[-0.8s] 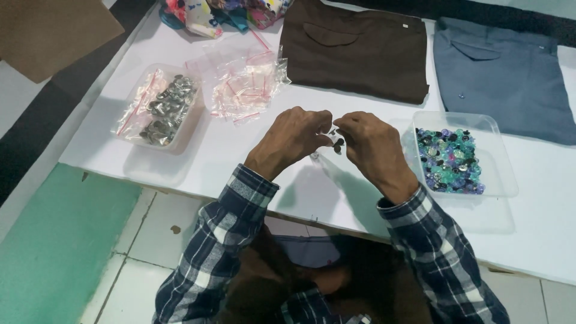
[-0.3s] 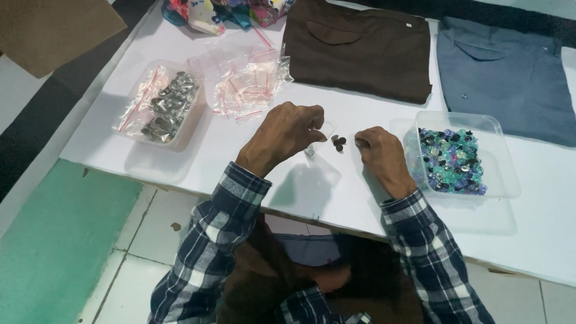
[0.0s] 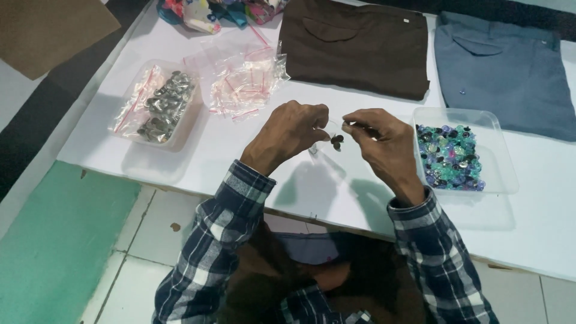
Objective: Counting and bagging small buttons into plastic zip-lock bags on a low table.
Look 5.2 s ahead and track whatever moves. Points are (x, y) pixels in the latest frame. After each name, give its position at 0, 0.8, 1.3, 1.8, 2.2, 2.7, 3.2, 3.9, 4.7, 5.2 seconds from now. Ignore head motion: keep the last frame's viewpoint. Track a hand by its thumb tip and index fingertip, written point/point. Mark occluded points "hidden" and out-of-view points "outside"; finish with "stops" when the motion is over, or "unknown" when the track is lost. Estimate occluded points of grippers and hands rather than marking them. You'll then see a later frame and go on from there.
small clear zip-lock bag: (320, 140) (316, 137) (319, 138) (317, 138) (319, 139) (324, 138) (325, 137) (328, 105) (326, 111) (328, 106)
small dark buttons: (338, 144) (338, 144) (338, 144) (338, 144) (346, 146) (338, 125) hidden hidden hidden hidden
small dark buttons: (335, 140) (347, 135) (344, 122) hidden hidden hidden hidden hidden hidden hidden
left hand: (325, 137)/(325, 125) (319, 137)/(319, 125) (325, 136)/(326, 125) (321, 137)/(321, 124) (321, 136)/(320, 126) (328, 137)/(327, 127) (329, 133)/(324, 126) (338, 96)/(311, 54) (332, 104)/(330, 94) (328, 97)/(327, 90)
right hand: (350, 130)/(347, 119) (360, 140)/(348, 132) (353, 123)/(343, 115) (357, 126)/(349, 115) (346, 147)/(344, 139) (338, 127)/(337, 117) (341, 120)/(334, 110) (342, 103)/(352, 76) (340, 101)/(339, 97) (341, 98)/(343, 84)

